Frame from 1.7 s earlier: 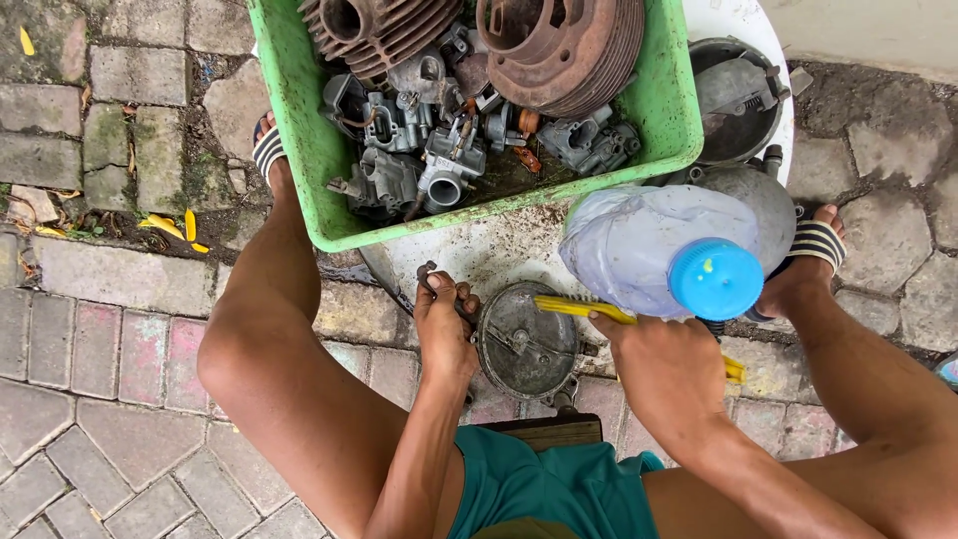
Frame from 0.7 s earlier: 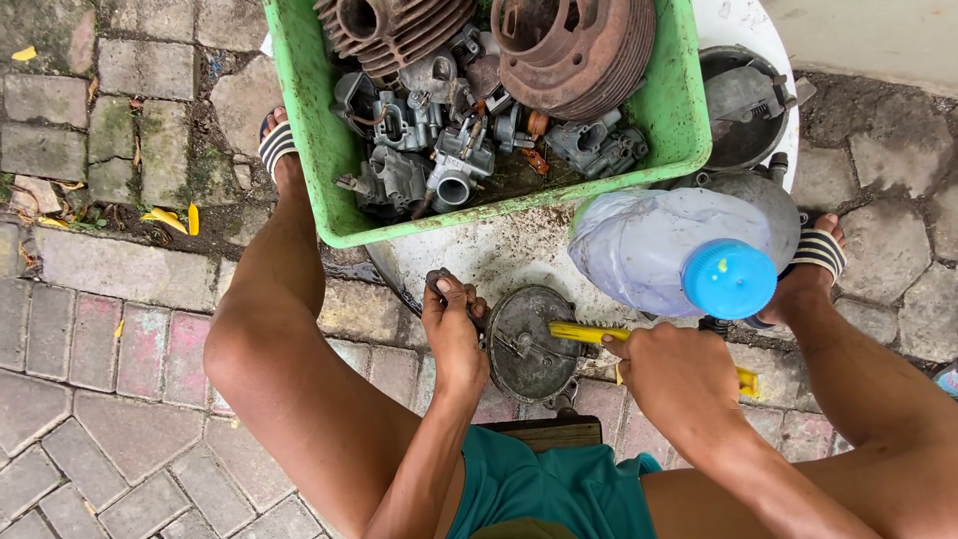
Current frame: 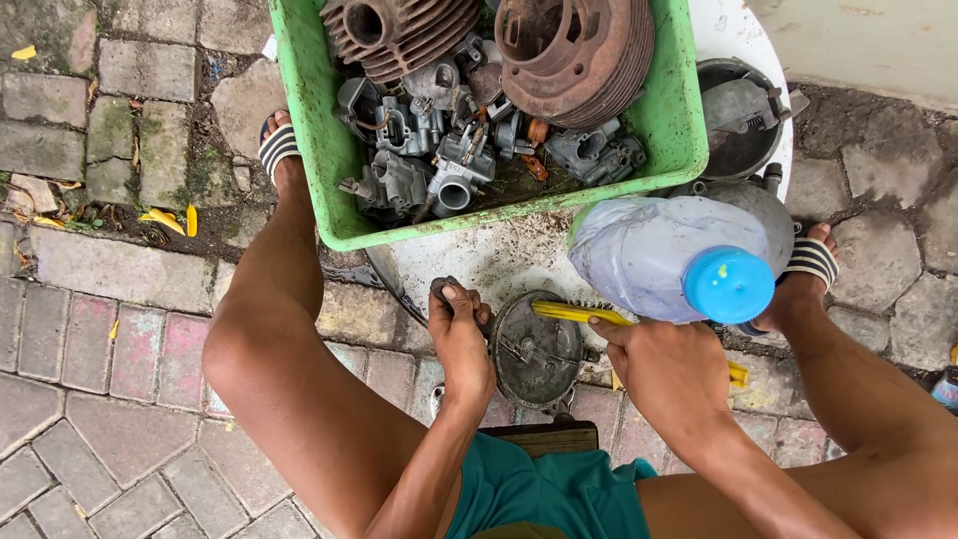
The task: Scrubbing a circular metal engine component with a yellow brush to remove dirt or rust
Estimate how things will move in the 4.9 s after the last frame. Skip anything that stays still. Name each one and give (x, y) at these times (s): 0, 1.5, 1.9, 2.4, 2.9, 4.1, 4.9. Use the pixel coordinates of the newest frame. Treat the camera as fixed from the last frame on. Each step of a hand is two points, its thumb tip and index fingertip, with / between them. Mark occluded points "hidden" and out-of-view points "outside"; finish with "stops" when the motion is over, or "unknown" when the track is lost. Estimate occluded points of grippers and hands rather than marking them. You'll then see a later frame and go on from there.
yellow wire brush: (629, 329) (640, 330) (619, 342) (652, 375) (634, 363) (632, 337) (631, 350)
round metal engine cover with lever: (534, 349) (555, 389) (556, 404) (545, 383) (530, 373) (534, 383) (542, 395)
left hand: (445, 287)/(460, 296) (466, 297)/(478, 312) (479, 297)/(490, 311) (468, 289)/(478, 293) (451, 288)/(466, 298) (456, 293)/(474, 307) (465, 293)/(481, 310)
right hand: (622, 349)/(603, 341) (665, 343)/(635, 348) (632, 371)/(596, 368) (681, 388)/(629, 370) (666, 383)/(607, 349) (643, 355)/(607, 340) (645, 370)/(596, 352)

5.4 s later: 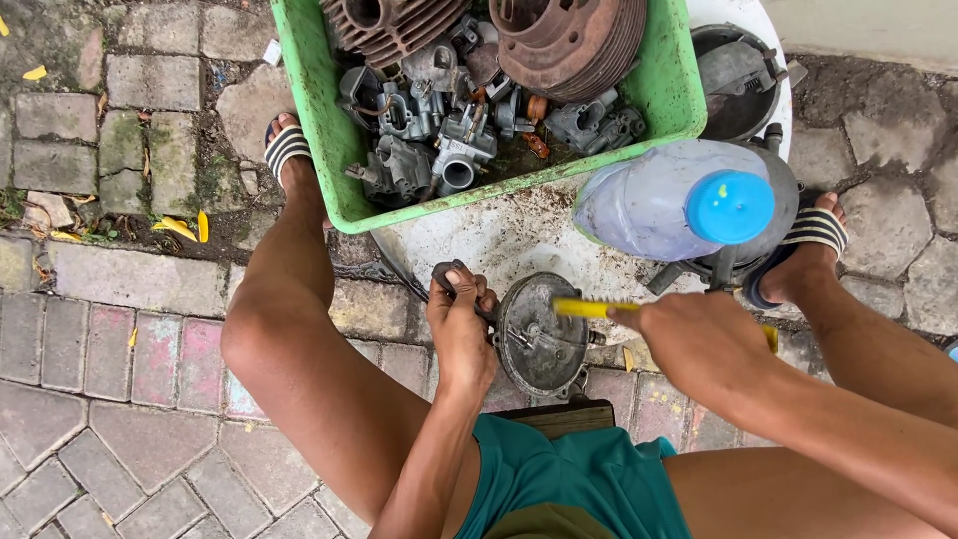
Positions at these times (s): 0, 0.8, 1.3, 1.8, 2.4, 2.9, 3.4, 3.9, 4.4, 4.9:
yellow wire brush: (650, 317) (647, 307) (648, 323) (654, 328) (649, 292) (652, 310) (651, 289) (649, 290) (650, 304) (653, 309)
round metal engine cover with lever: (542, 334) (540, 326) (541, 332) (540, 332) (537, 325) (540, 329) (542, 337) (544, 334) (539, 322) (529, 305)
left hand: (449, 268)/(464, 282) (445, 268)/(463, 282) (448, 266)/(463, 280) (451, 267)/(464, 283) (446, 269)/(460, 283) (447, 270)/(460, 284) (455, 271)/(464, 284) (456, 272)/(467, 284) (449, 269)/(461, 283) (424, 270)/(439, 284)
right hand: (664, 335)/(627, 316) (662, 322)/(624, 300) (658, 334)/(618, 324) (666, 332)/(637, 334) (662, 311)/(623, 295) (660, 320)/(622, 317) (666, 306)/(619, 299) (659, 310)/(614, 302) (658, 312)/(629, 309) (642, 332)/(620, 309)

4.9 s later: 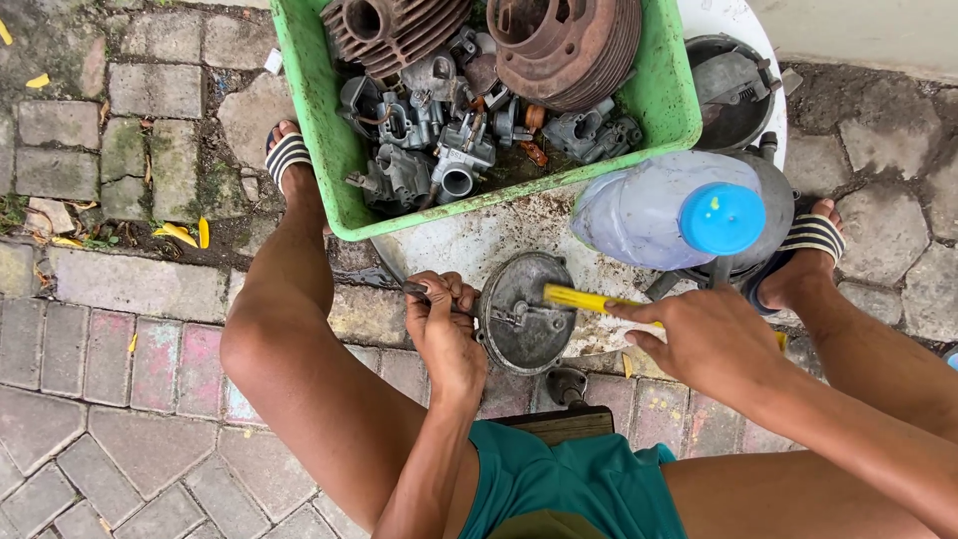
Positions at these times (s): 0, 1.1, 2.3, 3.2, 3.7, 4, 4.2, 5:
yellow wire brush: (650, 316) (605, 348) (617, 327) (625, 307) (590, 361) (602, 337) (602, 338) (592, 341)
round metal engine cover with lever: (527, 311) (516, 288) (521, 276) (523, 279) (523, 281) (518, 278) (515, 276) (509, 277)
left hand: (422, 277)/(437, 291) (435, 310)/(448, 314) (442, 296)/(442, 296) (437, 305)/(449, 312) (438, 299)/(445, 301) (419, 310)/(434, 309) (416, 314)/(434, 316) (404, 292)/(421, 299)
right hand: (638, 338)/(617, 316) (618, 366)/(593, 359) (621, 339)/(593, 313) (639, 338)/(611, 325) (579, 374)/(548, 349) (611, 351)/(587, 340) (604, 350)/(581, 345) (584, 353)/(566, 350)

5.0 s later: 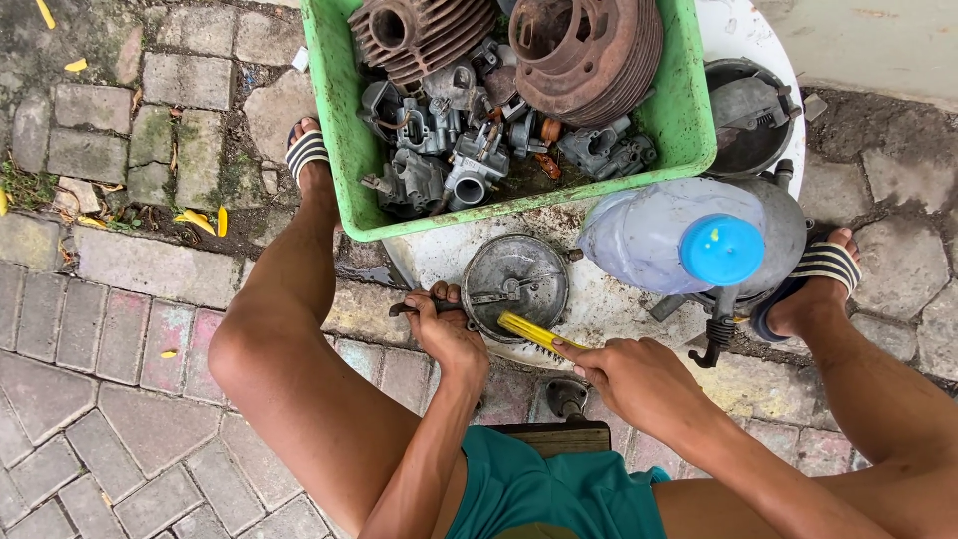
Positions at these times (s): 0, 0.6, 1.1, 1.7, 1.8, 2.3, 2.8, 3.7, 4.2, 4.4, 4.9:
yellow wire brush: (591, 358) (657, 338) (669, 361) (671, 351) (655, 344) (646, 338) (642, 336) (606, 343) (590, 311) (591, 312) (602, 345)
round metal engine cover with lever: (515, 287) (534, 364) (551, 388) (560, 377) (561, 372) (562, 330) (558, 318) (549, 331) (536, 323) stops
left hand: (410, 295)/(426, 303) (457, 294)/(452, 297) (488, 304)/(485, 300) (492, 300)/(489, 298) (487, 286)/(489, 296) (475, 296)/(466, 296) (460, 292)/(468, 300) (448, 351)/(464, 341) (489, 414)/(473, 379) (435, 377)/(476, 370) (524, 344)/(520, 390)
right hand: (583, 369)/(565, 364) (652, 358)/(628, 319) (648, 377)/(632, 360) (651, 360)/(638, 334) (628, 355)/(622, 321) (625, 349)/(619, 318) (632, 345)/(619, 335) (596, 353)/(608, 324) (593, 310)/(580, 281) (595, 326)/(577, 285) (591, 358)/(578, 327)

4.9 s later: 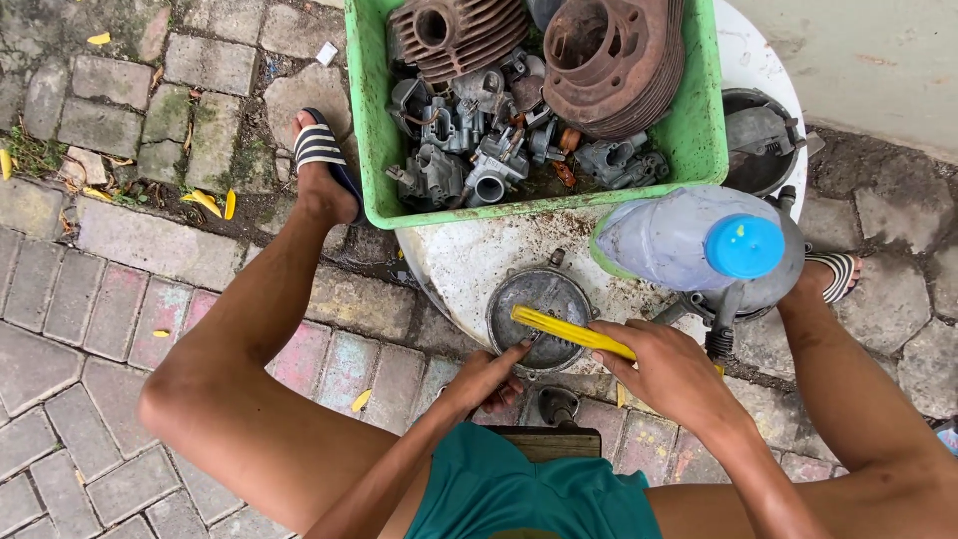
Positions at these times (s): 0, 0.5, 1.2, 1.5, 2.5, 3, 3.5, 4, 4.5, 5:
yellow wire brush: (611, 344) (636, 347) (609, 350) (621, 343) (609, 343) (618, 319) (630, 298) (631, 321) (603, 364) (599, 370)
round metal engine cover with lever: (539, 319) (515, 315) (518, 277) (525, 279) (523, 275) (515, 287) (521, 291) stops
left hand: (529, 343)/(521, 390) (510, 359)/(513, 399) (513, 332)/(508, 340) (513, 330)/(493, 347) (515, 325)/(501, 343) (507, 332)/(495, 351) (512, 341)/(497, 375) (514, 346)/(504, 370) (510, 346)/(508, 364) (511, 349)/(500, 366)
right hand: (600, 356)/(587, 326) (632, 361)/(618, 325) (598, 366)/(580, 329) (598, 361)/(585, 328) (593, 361)/(575, 327) (596, 333)/(583, 299) (612, 310)/(599, 277) (613, 332)/(599, 305) (587, 380)/(575, 365) (583, 384)/(580, 382)

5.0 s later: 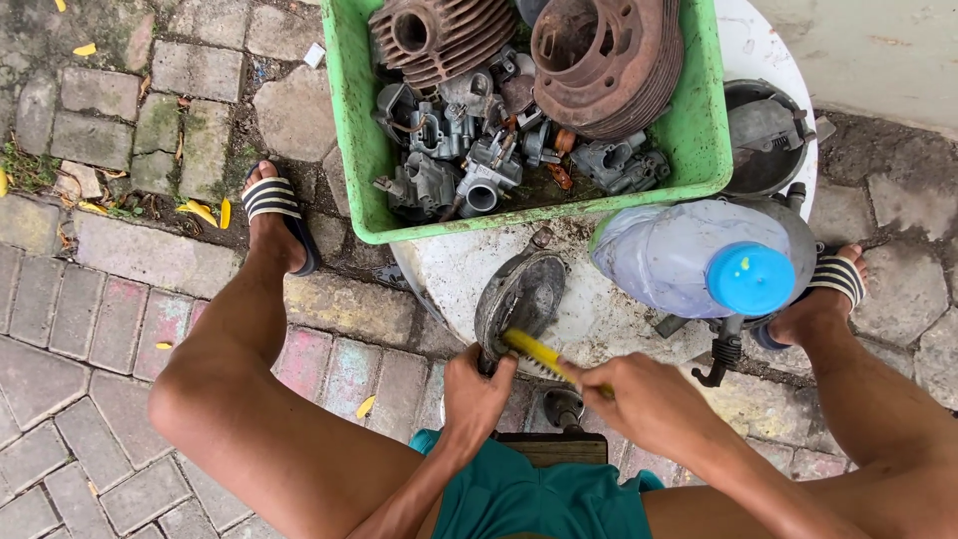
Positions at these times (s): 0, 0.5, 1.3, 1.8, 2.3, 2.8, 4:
yellow wire brush: (599, 383) (618, 356) (636, 341) (630, 344) (627, 348) (617, 340) (644, 331)
round metal engine cover with lever: (521, 304) (523, 305) (531, 322) (526, 325) (524, 330) (523, 331) (545, 330)
left hand: (509, 359)/(497, 377) (514, 345)/(503, 380) (518, 364)/(521, 402) (510, 366)/(536, 399) (519, 371)/(531, 398) (515, 373)/(505, 396) (532, 367)/(530, 391)
right hand: (582, 399)/(579, 395) (608, 368)/(583, 342) (620, 353)/(602, 317) (616, 356)/(593, 327) (615, 362)/(598, 354) (609, 357)/(585, 340) (635, 339)/(611, 316)

